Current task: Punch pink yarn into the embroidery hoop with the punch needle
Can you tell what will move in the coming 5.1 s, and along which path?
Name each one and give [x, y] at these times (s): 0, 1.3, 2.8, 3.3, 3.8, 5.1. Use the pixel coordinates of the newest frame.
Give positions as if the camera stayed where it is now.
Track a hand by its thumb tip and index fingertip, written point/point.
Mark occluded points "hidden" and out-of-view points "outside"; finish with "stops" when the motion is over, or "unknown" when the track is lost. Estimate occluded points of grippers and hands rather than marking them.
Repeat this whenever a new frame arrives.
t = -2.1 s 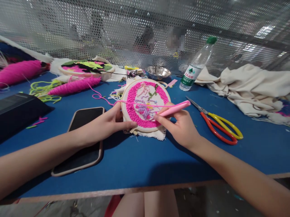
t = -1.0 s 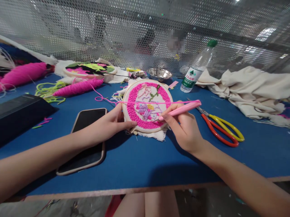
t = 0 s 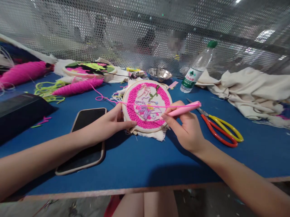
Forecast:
pink punch needle: [183, 110] [183, 114] [184, 112] [171, 122] [183, 111] [186, 112]
left hand: [139, 123]/[136, 111] [139, 123]/[133, 116] [138, 122]/[132, 119] [139, 123]/[136, 114] [137, 123]/[136, 110] [137, 122]/[134, 113]
right hand: [163, 115]/[167, 122] [164, 116]/[167, 124] [166, 116]/[169, 124] [156, 125]/[160, 128] [164, 115]/[167, 123] [166, 115]/[172, 125]

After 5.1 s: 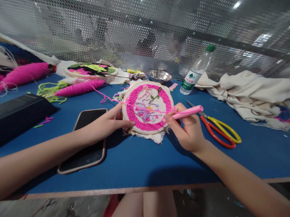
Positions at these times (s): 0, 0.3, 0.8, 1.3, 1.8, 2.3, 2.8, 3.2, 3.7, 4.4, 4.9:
pink punch needle: [185, 113] [180, 113] [167, 121] [171, 117] [170, 119] [183, 112] [180, 114] [165, 127] [183, 112] [168, 126] [182, 110]
left hand: [137, 123]/[134, 114] [138, 123]/[135, 113] [139, 125]/[140, 105] [135, 111]/[140, 102] [141, 123]/[139, 105] [140, 125]/[139, 104] [139, 126]/[139, 104] [138, 125]/[140, 101] [138, 124]/[139, 105] [138, 124]/[139, 100] [137, 121]/[138, 105]
right hand: [166, 117]/[171, 126] [162, 118]/[169, 125] [156, 123]/[163, 127] [156, 122]/[161, 131] [155, 125]/[155, 130] [163, 117]/[163, 125] [161, 119]/[165, 127] [154, 127]/[156, 130] [162, 118]/[164, 125] [153, 129]/[160, 131] [162, 116]/[165, 125]

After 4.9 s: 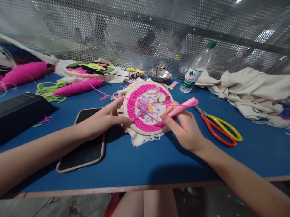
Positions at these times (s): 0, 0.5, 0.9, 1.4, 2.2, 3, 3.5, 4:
pink punch needle: [181, 108] [183, 110] [179, 112] [168, 119] [178, 115] [175, 117] [172, 117] [181, 114]
left hand: [135, 120]/[137, 103] [136, 120]/[136, 101] [136, 120]/[136, 101] [132, 110]/[136, 103] [138, 118]/[137, 101] [139, 116]/[139, 98] unknown
right hand: [161, 115]/[164, 123] [163, 116]/[167, 124] [160, 118]/[164, 125] [154, 124]/[159, 127] [159, 119]/[161, 127] [157, 123]/[161, 128] [155, 123]/[158, 130] [160, 119]/[164, 126]

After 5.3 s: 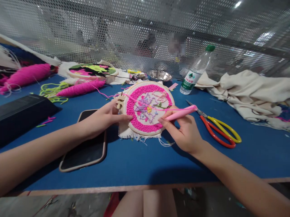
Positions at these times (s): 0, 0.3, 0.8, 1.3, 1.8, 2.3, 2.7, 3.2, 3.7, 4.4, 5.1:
pink punch needle: [180, 114] [175, 116] [171, 118] [179, 117] [181, 117] [179, 116] [169, 121] [181, 114] [179, 117] [169, 121] [180, 114]
right hand: [161, 120]/[164, 128] [158, 119]/[162, 130] [156, 121]/[157, 126] [163, 118]/[166, 126] [163, 118]/[167, 127] [162, 118]/[168, 126] [155, 124]/[160, 131] [163, 117]/[167, 124] [162, 119]/[167, 128] [153, 123]/[156, 129] [159, 119]/[164, 129]

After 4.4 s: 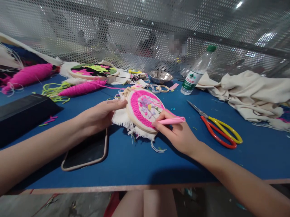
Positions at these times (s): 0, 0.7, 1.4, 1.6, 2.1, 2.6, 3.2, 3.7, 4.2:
embroidery hoop with pink floral design: [146, 109] [148, 110] [150, 111] [148, 111] [145, 119] stops
pink punch needle: [170, 121] [181, 114] [181, 119] [173, 121] [168, 119] [168, 120] [168, 120] [175, 109] [169, 114]
right hand: [154, 123]/[157, 129] [160, 119]/[165, 129] [159, 121]/[164, 130] [153, 126]/[157, 133] [152, 124]/[157, 132] [152, 125]/[156, 132] [152, 124]/[157, 132] [160, 114]/[161, 121] [154, 122]/[162, 129]

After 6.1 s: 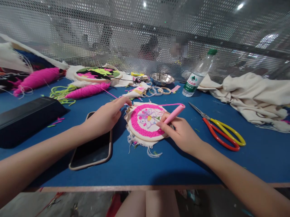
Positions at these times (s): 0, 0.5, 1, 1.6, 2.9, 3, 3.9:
embroidery hoop with pink floral design: [149, 121] [149, 121] [149, 121] [150, 120] [151, 114] [152, 114] [145, 117]
pink punch needle: [173, 115] [173, 115] [173, 115] [174, 118] [181, 130] [179, 132] [171, 115]
left hand: [119, 112]/[131, 106] [117, 112]/[132, 105] [118, 111]/[127, 104] [136, 118]/[131, 110] [138, 111]/[134, 95] [138, 111]/[134, 94] [138, 106]/[122, 111]
right hand: [158, 123]/[165, 131] [158, 123]/[164, 131] [158, 124]/[164, 131] [157, 126]/[159, 132] [161, 131]/[165, 135] [160, 133]/[164, 137] [157, 120]/[159, 125]

